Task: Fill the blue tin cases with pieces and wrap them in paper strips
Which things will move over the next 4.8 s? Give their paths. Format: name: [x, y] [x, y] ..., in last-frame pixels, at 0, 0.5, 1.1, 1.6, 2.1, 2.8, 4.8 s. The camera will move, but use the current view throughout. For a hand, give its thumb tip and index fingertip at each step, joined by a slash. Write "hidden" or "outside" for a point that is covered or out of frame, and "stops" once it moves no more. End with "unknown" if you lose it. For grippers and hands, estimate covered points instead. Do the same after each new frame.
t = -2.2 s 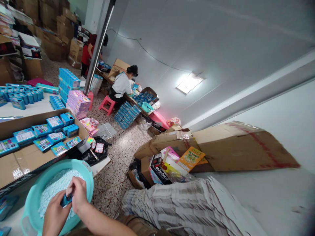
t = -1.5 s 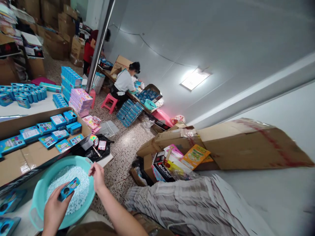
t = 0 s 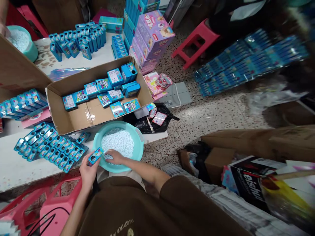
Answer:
blue tin case: [95, 156] [101, 153] [113, 157] [114, 156] [116, 155] [88, 158] [40, 145]
left hand: [99, 159]/[94, 153] [104, 157]/[100, 151] [114, 160]/[116, 153] [116, 160]/[117, 153] [117, 159]/[119, 153] [91, 163]/[86, 157] [102, 82]/[97, 84]
right hand: [106, 160]/[105, 155] [117, 142]/[113, 147] [127, 141]/[122, 147] [127, 145]/[121, 154] [128, 143]/[123, 150] [136, 140]/[135, 147] [122, 145]/[122, 147]

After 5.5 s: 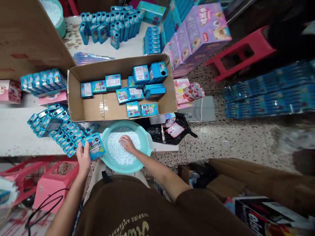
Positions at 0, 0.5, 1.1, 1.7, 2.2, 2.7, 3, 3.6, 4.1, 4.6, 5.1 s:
blue tin case: [94, 146] [95, 159] [105, 158] [121, 168] [120, 169] [120, 166] [120, 169] [119, 167] [119, 170] [120, 174] [121, 172]
left hand: [86, 142]/[88, 144] [92, 154]/[92, 156] [105, 158]/[101, 150] [119, 165]/[121, 156] [119, 165]/[120, 156] [120, 164]/[120, 154] [120, 165]/[122, 155] [122, 164]/[122, 154] [122, 166]/[122, 157] [119, 167]/[124, 160] [120, 167]/[124, 160]
right hand: [120, 142]/[118, 143] [115, 160]/[115, 159] [122, 145]/[122, 149] [144, 145]/[139, 151] [142, 143]/[138, 150] [140, 142]/[136, 150] [142, 145]/[138, 153] [143, 144]/[136, 151] [143, 147]/[134, 154] [140, 147]/[129, 154] [138, 144]/[128, 149]

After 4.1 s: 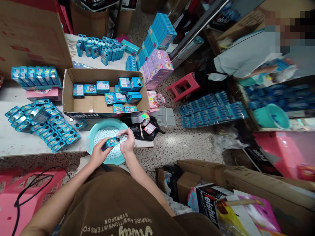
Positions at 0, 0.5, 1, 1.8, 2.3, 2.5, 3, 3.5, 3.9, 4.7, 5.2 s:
blue tin case: [112, 142] [114, 144] [115, 143] [115, 145] [85, 141] [83, 145] [91, 147] [104, 147] [110, 144] [112, 142] [111, 141]
left hand: [112, 148]/[113, 140] [110, 149]/[115, 140] [110, 149]/[114, 141] [114, 151]/[113, 142] [87, 146]/[79, 141] [84, 151]/[75, 146] [91, 153]/[86, 147] [104, 151]/[103, 142] [107, 149]/[108, 141] [109, 148]/[110, 139] [112, 146]/[111, 137]
right hand: [130, 128]/[123, 135] [127, 127]/[119, 134] [126, 126]/[118, 132] [128, 131]/[118, 132] [108, 143]/[107, 143] [100, 151]/[98, 149] [104, 149]/[105, 153] [122, 125]/[120, 127] [129, 125]/[124, 131] [133, 124]/[127, 134] [133, 122]/[128, 132]

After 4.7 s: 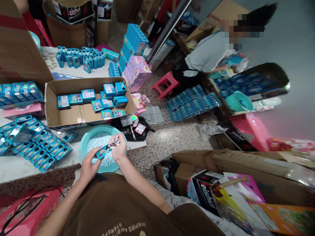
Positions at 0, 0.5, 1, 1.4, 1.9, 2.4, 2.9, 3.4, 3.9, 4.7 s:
blue tin case: [104, 151] [103, 151] [105, 150] [95, 151] [57, 153] [30, 154] [30, 145] [83, 151] [98, 153] [99, 155]
left hand: [102, 158]/[101, 149] [104, 156]/[102, 147] [104, 157]/[101, 149] [96, 156]/[93, 149] [60, 158]/[53, 153] [34, 157]/[26, 153] [32, 148]/[26, 144] [80, 157]/[80, 149] [92, 157]/[96, 148] [97, 160]/[97, 151]
right hand: [121, 130]/[116, 141] [121, 129]/[118, 139] [124, 131]/[125, 138] [119, 137]/[120, 142] [107, 152]/[109, 155] [99, 157]/[100, 158] [103, 159]/[103, 159] [108, 132]/[106, 138] [116, 134]/[111, 140] [119, 135]/[116, 141]

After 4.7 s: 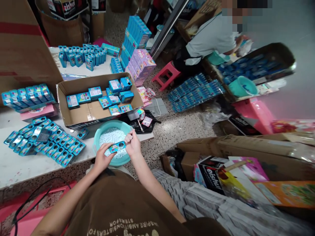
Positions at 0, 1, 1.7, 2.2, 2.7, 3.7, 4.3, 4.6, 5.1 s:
blue tin case: [115, 85] [115, 85] [106, 103] [97, 121] [99, 144] [103, 141] [107, 143] [116, 144] [119, 144]
left hand: [115, 152]/[114, 144] [72, 130]/[59, 129] unknown
right hand: [134, 127]/[131, 134] [122, 142]/[121, 141] [122, 143]/[121, 140] [108, 140]/[104, 136] [118, 152]/[116, 152] [108, 147]/[105, 151] [122, 130]/[122, 134] [131, 124]/[129, 130] [132, 125]/[130, 133]

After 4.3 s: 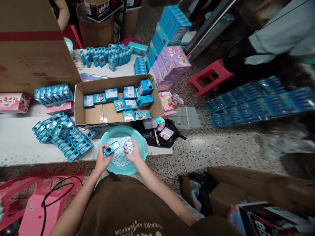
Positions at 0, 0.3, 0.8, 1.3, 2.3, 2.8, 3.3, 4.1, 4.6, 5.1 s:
blue tin case: [112, 148] [122, 151] [124, 153] [125, 150] [123, 150] [123, 151] [122, 152] [97, 157] [104, 159] [107, 150]
left hand: [113, 153]/[109, 146] [120, 155]/[122, 146] [123, 156]/[127, 147] [125, 155]/[127, 145] [125, 152]/[125, 144] [124, 155]/[125, 146] [124, 155]/[124, 147] [99, 160]/[93, 155] [106, 161]/[102, 157] [109, 154]/[105, 148]
right hand: [130, 138]/[129, 142] [140, 134]/[137, 140] [140, 136]/[136, 144] [137, 136]/[133, 141] [134, 138]/[127, 143] [137, 143]/[132, 154] [135, 146]/[131, 159] [117, 153]/[114, 149] [106, 154]/[105, 150] [121, 144]/[123, 151]

